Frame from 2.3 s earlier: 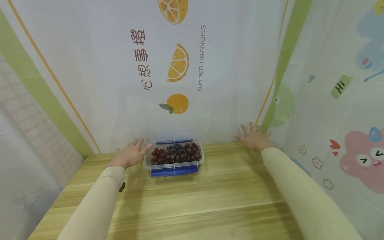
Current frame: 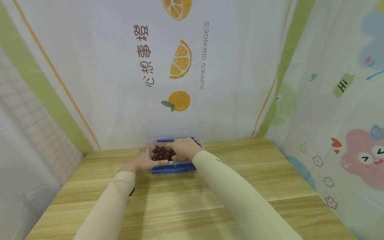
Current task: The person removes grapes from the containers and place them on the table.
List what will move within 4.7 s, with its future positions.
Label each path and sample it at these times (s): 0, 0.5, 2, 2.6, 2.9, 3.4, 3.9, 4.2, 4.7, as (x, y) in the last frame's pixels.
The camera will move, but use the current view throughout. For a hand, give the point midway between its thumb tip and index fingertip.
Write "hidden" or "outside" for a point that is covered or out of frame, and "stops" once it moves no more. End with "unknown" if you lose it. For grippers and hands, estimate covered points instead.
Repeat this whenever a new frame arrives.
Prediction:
compact purple grape bunch: (176, 155) (177, 155) (176, 155) (183, 149) (184, 142) (195, 133) (217, 135) (220, 143) (223, 156)
right hand: (166, 156) (166, 154) (169, 151) (173, 139) (175, 131) (188, 124) (209, 127) (213, 135) (216, 149)

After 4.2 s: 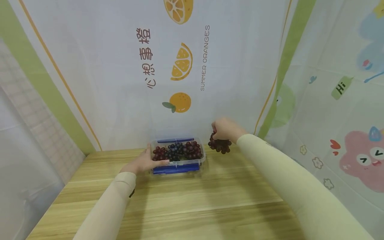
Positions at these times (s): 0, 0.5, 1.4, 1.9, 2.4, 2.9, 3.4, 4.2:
compact purple grape bunch: (220, 144) (222, 157) (221, 154) stops
right hand: (213, 136) (216, 150) (215, 150) (216, 148) (215, 138) (206, 135) (190, 136) (184, 151)

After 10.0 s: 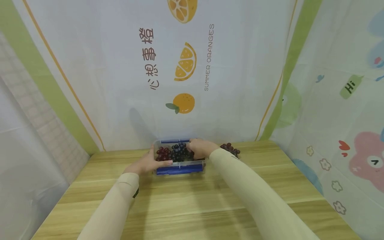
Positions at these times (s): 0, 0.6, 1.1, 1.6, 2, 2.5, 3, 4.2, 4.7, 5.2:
long red grape bunch: (193, 155) (194, 150) (200, 139) (214, 135) (228, 136) (246, 138) (259, 145) (265, 154) stops
right hand: (189, 156) (186, 144) (191, 131) (205, 126) (219, 128) (236, 129) (249, 136) (259, 152) (261, 145) (255, 136)

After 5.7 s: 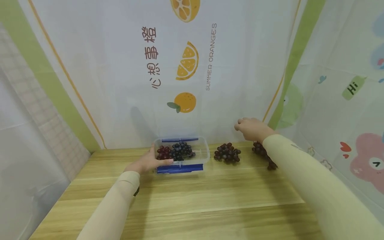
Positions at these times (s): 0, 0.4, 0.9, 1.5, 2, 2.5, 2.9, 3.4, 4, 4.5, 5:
right hand: (237, 131) (225, 129) (216, 130) (196, 134) (180, 145) (175, 151) (178, 151) (182, 153) (182, 153) (182, 150) (183, 143)

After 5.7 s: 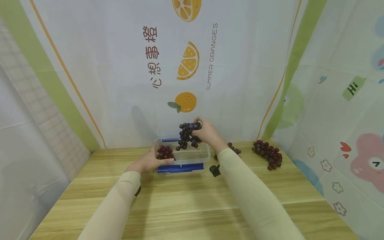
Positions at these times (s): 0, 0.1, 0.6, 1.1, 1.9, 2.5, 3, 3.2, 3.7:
blue-black grape bunch: (190, 135) (190, 134) (199, 135) (215, 141) (238, 170) (237, 177) (236, 175) (236, 175) (232, 182)
right hand: (190, 128) (191, 127) (202, 128) (218, 135) (241, 162) (234, 169) (232, 172) (232, 174) (230, 181)

